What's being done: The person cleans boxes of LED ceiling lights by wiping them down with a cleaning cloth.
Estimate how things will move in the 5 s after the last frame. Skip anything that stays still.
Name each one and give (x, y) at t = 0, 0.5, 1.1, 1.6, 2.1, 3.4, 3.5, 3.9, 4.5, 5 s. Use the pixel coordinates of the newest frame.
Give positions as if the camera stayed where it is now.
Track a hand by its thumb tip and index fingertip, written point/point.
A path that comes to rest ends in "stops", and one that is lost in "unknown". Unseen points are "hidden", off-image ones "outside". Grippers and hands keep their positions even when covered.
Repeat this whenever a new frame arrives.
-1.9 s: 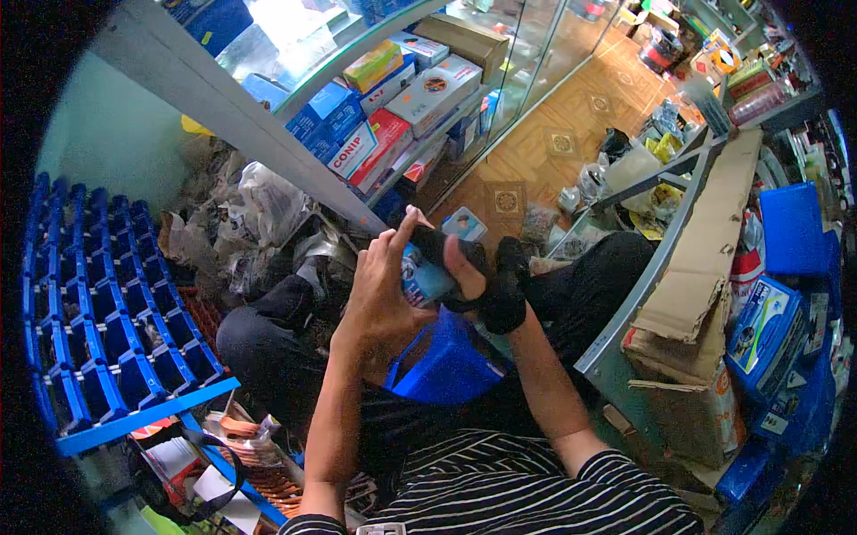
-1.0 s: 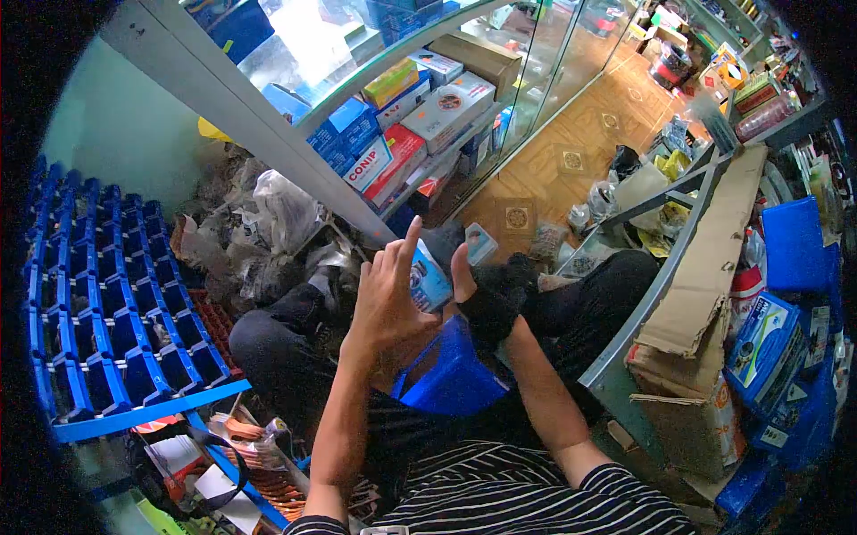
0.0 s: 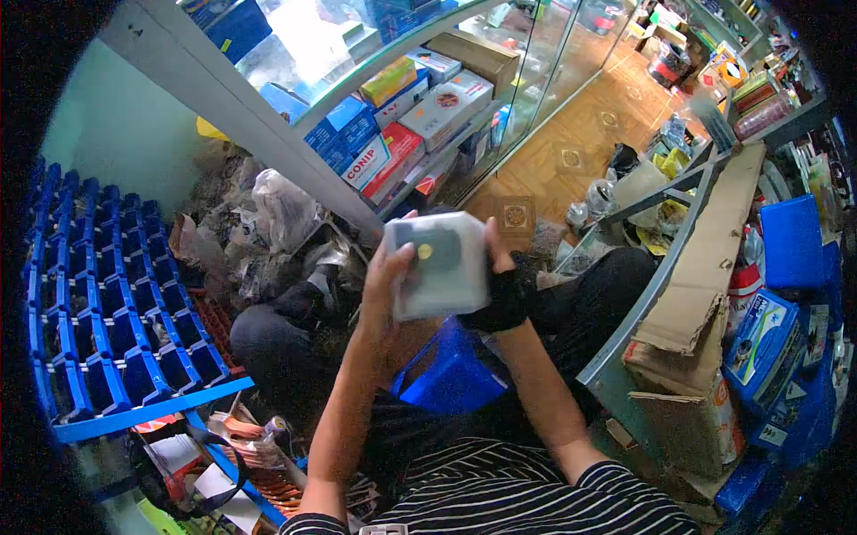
black cleaning cloth: (503, 297) (503, 265) (478, 293) (496, 290) (483, 295) (450, 293) (468, 276) (445, 284) (452, 327) (477, 338)
translucent white plastic box with blue label: (437, 266) (442, 281) (407, 263) (429, 260) (406, 235) (395, 271) (419, 276) (423, 334) (431, 376) (437, 363)
left hand: (409, 247)/(413, 217) (433, 266)/(429, 243) (385, 240)/(404, 234) (399, 241)/(408, 230) (360, 229)/(392, 212) (416, 266)/(405, 244) (441, 288)/(417, 245) (403, 259)/(397, 240) (430, 312)/(426, 297) (444, 314)/(443, 313)
right hand: (496, 214)/(438, 224) (473, 228)/(448, 253) (439, 265)/(439, 247) (490, 220)/(434, 228) (448, 265)/(443, 240) (408, 289)/(406, 245) (424, 247)/(426, 233) (448, 257)/(412, 260) (414, 322)/(423, 320) (450, 305)/(450, 321)

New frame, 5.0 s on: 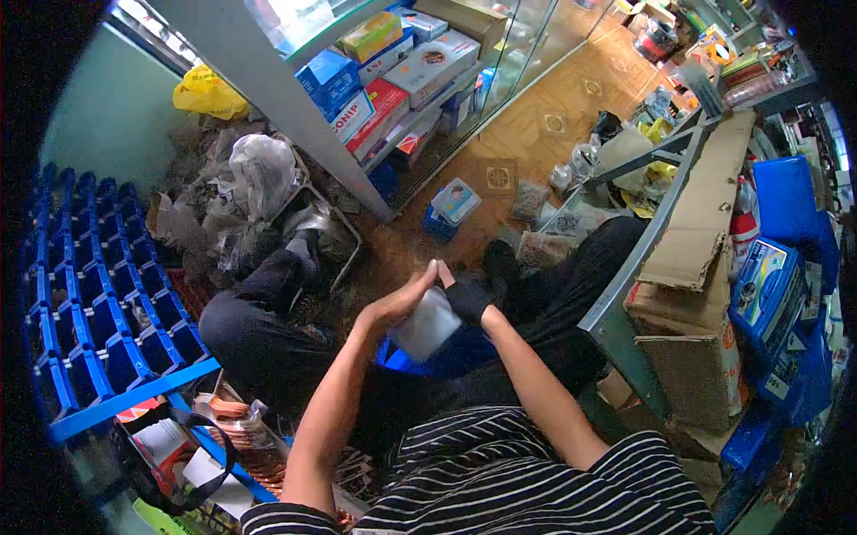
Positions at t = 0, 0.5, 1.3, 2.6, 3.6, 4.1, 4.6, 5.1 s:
black cleaning cloth: (467, 294) (470, 280) (471, 210) (518, 195) (469, 250) (488, 236) (481, 226) (479, 221)
translucent white plastic box with blue label: (426, 322) (428, 260) (483, 133) (481, 196) stops
left hand: (432, 270)/(429, 271) (444, 291)/(415, 219) (411, 177)/(390, 152) (429, 214)/(417, 189) unknown
right hand: (439, 259)/(437, 277) (433, 247)/(420, 252) (510, 150)/(496, 147) (523, 170)/(525, 178) (456, 245)/(457, 233) (463, 223)/(464, 217) (462, 221)/(453, 201) (468, 219)/(464, 212)

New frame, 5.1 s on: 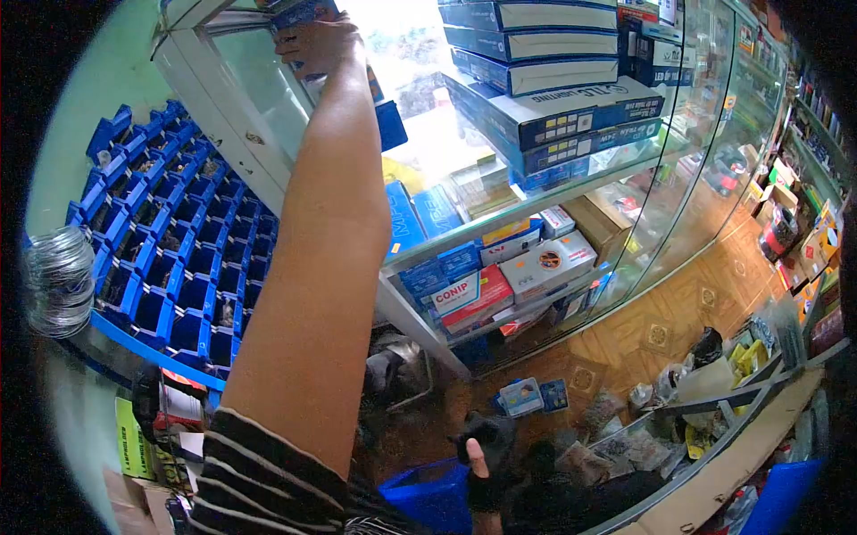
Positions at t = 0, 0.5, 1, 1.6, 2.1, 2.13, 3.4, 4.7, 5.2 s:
black cleaning cloth: (487, 448) (492, 444) (515, 458) (435, 452) hidden hidden (476, 436) (470, 445) (457, 474)
blue plastic LED light box: (300, 16) (335, 138) (437, 382) (397, 429) (404, 423) (409, 426) (425, 427) (413, 434) (407, 441)
left hand: (331, 8)/(285, 28) (417, 18)/(345, 37) (377, 378)/(453, 352) (363, 465)/(385, 370) (376, 459)/(386, 368) (385, 460)/(389, 369) (391, 402)/(434, 406) (416, 448)/(403, 406) (397, 447)/(408, 414)
right hand: (476, 444)/(483, 434) (468, 441)/(477, 432) (518, 458)/(508, 428) (452, 418)/(425, 381) unknown

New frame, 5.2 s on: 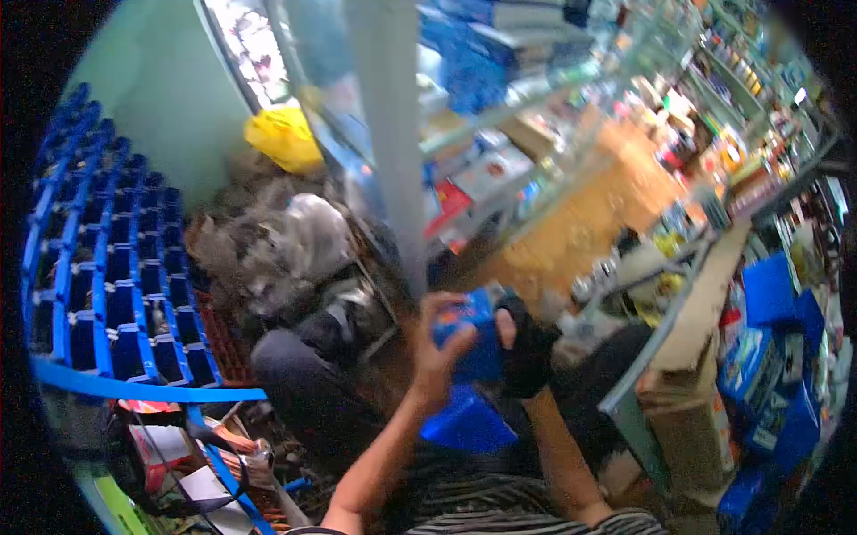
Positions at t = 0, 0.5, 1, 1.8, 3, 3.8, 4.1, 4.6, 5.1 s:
black cleaning cloth: (528, 348) (523, 340) (553, 347) (520, 343) (517, 349) (505, 336) (481, 329) (480, 326) (511, 310)
blue plastic LED light box: (469, 337) (470, 332) (499, 361) (466, 341) (459, 335) (455, 319) (405, 315) (423, 301) (449, 311)
left hand: (477, 337)/(464, 307) (438, 311)/(439, 296) (457, 325)/(504, 313) (477, 318)/(468, 306) (473, 321)/(414, 264) (446, 310)/(439, 278) (390, 303)/(422, 277) (418, 305)/(452, 292) (443, 341)/(477, 310)
right hand: (496, 317)/(500, 310) (482, 313)/(492, 297) (516, 319)/(521, 304) (482, 300)/(493, 312) (480, 350)/(486, 306) (477, 362)/(491, 320) (445, 333)/(463, 276) (449, 350)/(465, 287) (458, 319)/(456, 274)

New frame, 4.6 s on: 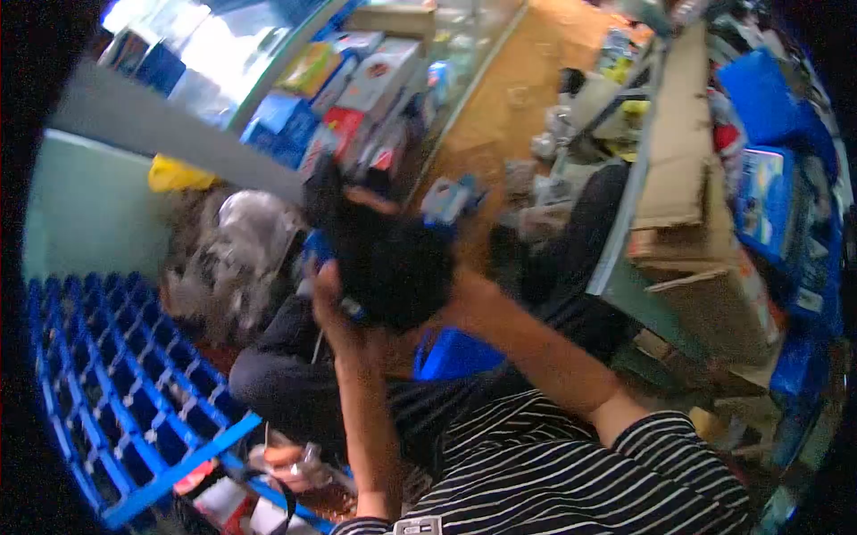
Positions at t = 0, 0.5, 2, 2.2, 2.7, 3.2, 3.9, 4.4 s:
black cleaning cloth: (386, 257) (400, 227) (496, 232) (498, 222) (511, 199) (485, 240) (467, 260) (464, 250)
blue plastic LED light box: (321, 257) (331, 263) (495, 189) (488, 187) (474, 184) stops
left hand: (308, 268)/(347, 230) (339, 301)/(365, 245) (483, 279)/(481, 263) (469, 274)/(466, 261) (468, 270)/(465, 262) (475, 256)/(456, 234) (369, 52)/(366, 61) unknown
right hand: (364, 300)/(346, 223) (337, 272)/(314, 221) (504, 211)/(495, 220) (499, 210)/(496, 220) (516, 209)/(520, 217) (470, 235)/(460, 231) (451, 215)/(439, 216) (454, 214)/(438, 219)

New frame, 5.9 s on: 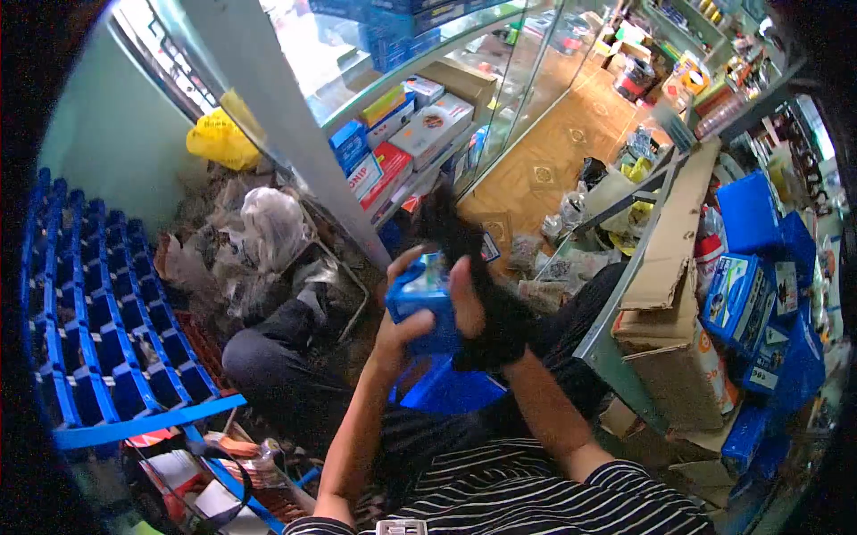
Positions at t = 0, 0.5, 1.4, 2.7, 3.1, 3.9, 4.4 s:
black cleaning cloth: (479, 288) (469, 235) (465, 302) (459, 322) (473, 303) (494, 282) (472, 261)
blue plastic LED light box: (424, 302) (398, 315) (393, 283) (365, 292) (413, 282) (435, 298) (402, 294)
left hand: (428, 319)/(415, 249) (430, 366)/(415, 262) (428, 310)/(376, 230) (419, 308)/(366, 240) (439, 308)/(387, 238) (430, 299)/(426, 250) (398, 275)/(398, 261)
right hand: (442, 283)/(443, 245) (519, 237)/(417, 241) (510, 263)/(442, 241) (428, 316)/(433, 295) (438, 298)/(438, 272) (457, 277)/(450, 260) (432, 278)/(434, 279)

